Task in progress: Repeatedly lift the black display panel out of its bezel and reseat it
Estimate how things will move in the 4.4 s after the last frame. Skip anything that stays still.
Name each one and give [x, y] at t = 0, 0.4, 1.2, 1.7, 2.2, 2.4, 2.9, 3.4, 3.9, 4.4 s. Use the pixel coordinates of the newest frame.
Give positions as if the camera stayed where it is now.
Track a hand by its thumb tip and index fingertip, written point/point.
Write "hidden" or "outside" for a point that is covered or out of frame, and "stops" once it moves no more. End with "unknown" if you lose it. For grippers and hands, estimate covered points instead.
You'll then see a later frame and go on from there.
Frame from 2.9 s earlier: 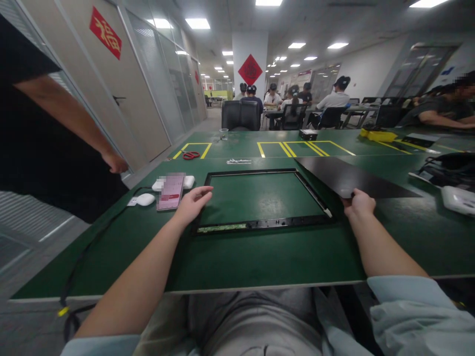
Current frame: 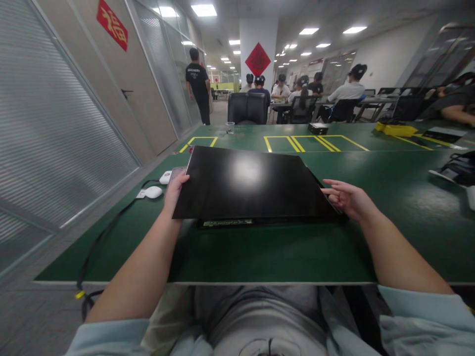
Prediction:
black display panel: [249, 183] [252, 184] [250, 185] [256, 186] [260, 185] stops
left hand: [192, 176]/[196, 167] [196, 177]/[201, 166] [195, 177]/[199, 167] [201, 178]/[203, 171] [204, 183]/[206, 172] [208, 185]/[210, 173] [212, 188]/[212, 175] [213, 187]/[213, 176] [210, 187]/[215, 178] [211, 189]/[217, 177]
right hand: [330, 187]/[325, 181] [338, 179]/[330, 179] [336, 178]/[326, 182] [336, 179]/[330, 183] [336, 180]/[330, 184] [336, 180]/[331, 183] [333, 182]/[327, 186] [329, 183]/[324, 187] [327, 185]/[323, 187] [324, 185]/[322, 187]

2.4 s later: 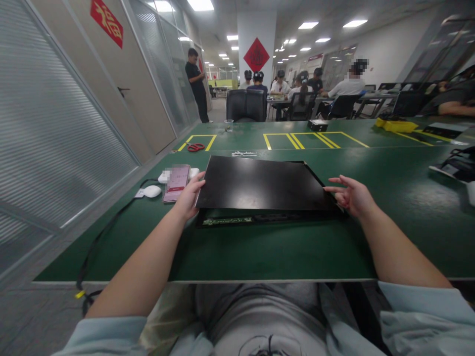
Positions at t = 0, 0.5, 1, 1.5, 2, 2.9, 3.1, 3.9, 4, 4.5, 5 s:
left hand: [207, 183]/[209, 171] [211, 186]/[211, 173] [212, 185]/[212, 175] [209, 185]/[214, 177] [210, 187]/[215, 175] [214, 186]/[216, 173] [213, 188]/[216, 174] [213, 190]/[216, 176] [213, 190]/[216, 176] [214, 188]/[216, 176] [216, 189]/[212, 185]
right hand: [336, 177]/[331, 180] [333, 179]/[327, 183] [329, 180]/[324, 184] [326, 182]/[323, 184] [324, 182]/[322, 184] [321, 184]/[322, 185] [321, 185]/[321, 185] [318, 186]/[319, 187] stops

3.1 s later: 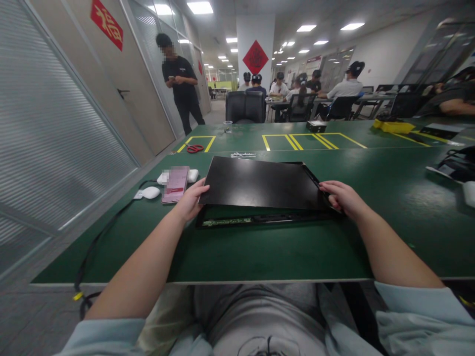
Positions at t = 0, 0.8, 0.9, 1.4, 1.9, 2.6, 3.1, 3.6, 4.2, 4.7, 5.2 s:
left hand: [212, 189]/[215, 175] [212, 191]/[215, 177] [212, 191]/[215, 177] [213, 189]/[214, 177] [215, 190]/[210, 186] [218, 197]/[212, 194] [212, 185]/[211, 176] [212, 186]/[212, 174] [214, 186]/[212, 179] [215, 192]/[211, 187] [219, 199]/[213, 193]

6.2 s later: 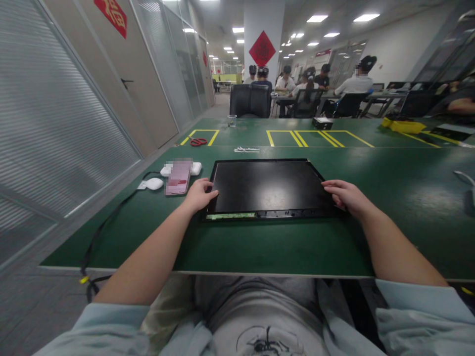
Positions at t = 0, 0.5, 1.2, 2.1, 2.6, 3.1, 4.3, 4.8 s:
left hand: [218, 193]/[215, 187] [228, 203]/[227, 183] [223, 212]/[231, 194] [226, 201]/[229, 189] [218, 192]/[217, 181] [217, 191]/[217, 182] [211, 185]/[211, 172] [210, 185]/[210, 174]

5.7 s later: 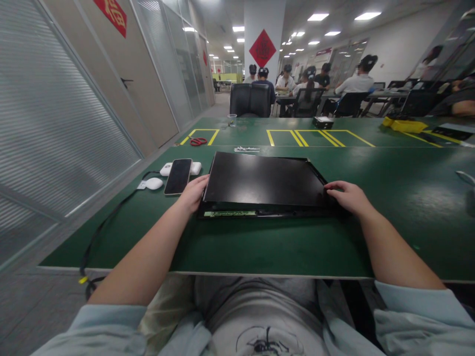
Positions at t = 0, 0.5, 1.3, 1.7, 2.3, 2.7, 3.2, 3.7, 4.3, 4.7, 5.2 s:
black display panel: [266, 180] [266, 181] [268, 176] [268, 174] [270, 169] [276, 169] [282, 169] [325, 160] [376, 165] [372, 168] [365, 168]
left hand: [218, 179]/[215, 175] [223, 183]/[217, 182] [222, 182]/[218, 175] [221, 182]/[217, 172] [215, 177]/[213, 170] [211, 175]/[211, 171] [207, 173]/[213, 173] [219, 186]/[217, 178] [221, 191]/[219, 179] stops
right hand: [328, 192]/[324, 189] [327, 192]/[324, 189] [331, 188]/[331, 184] [330, 188]/[329, 187] [335, 181]/[338, 178] [348, 176]/[338, 175] [358, 178]/[348, 168] [372, 175]/[371, 162] [386, 179]/[401, 178] [374, 181]/[391, 180] [365, 183]/[379, 180]

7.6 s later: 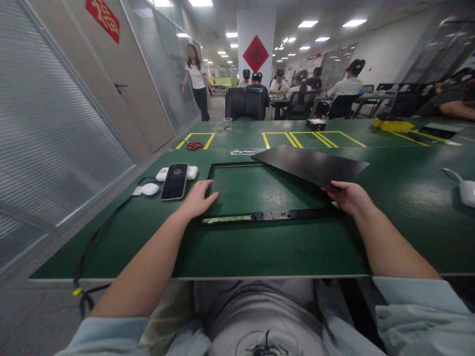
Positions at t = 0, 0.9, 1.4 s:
black display panel: [313, 167] [277, 180] [272, 186]
left hand: [217, 193]/[215, 182] [206, 178]/[206, 175] [214, 184]/[215, 182]
right hand: [330, 185]/[329, 179] [333, 192]/[332, 182] [334, 194]/[331, 182]

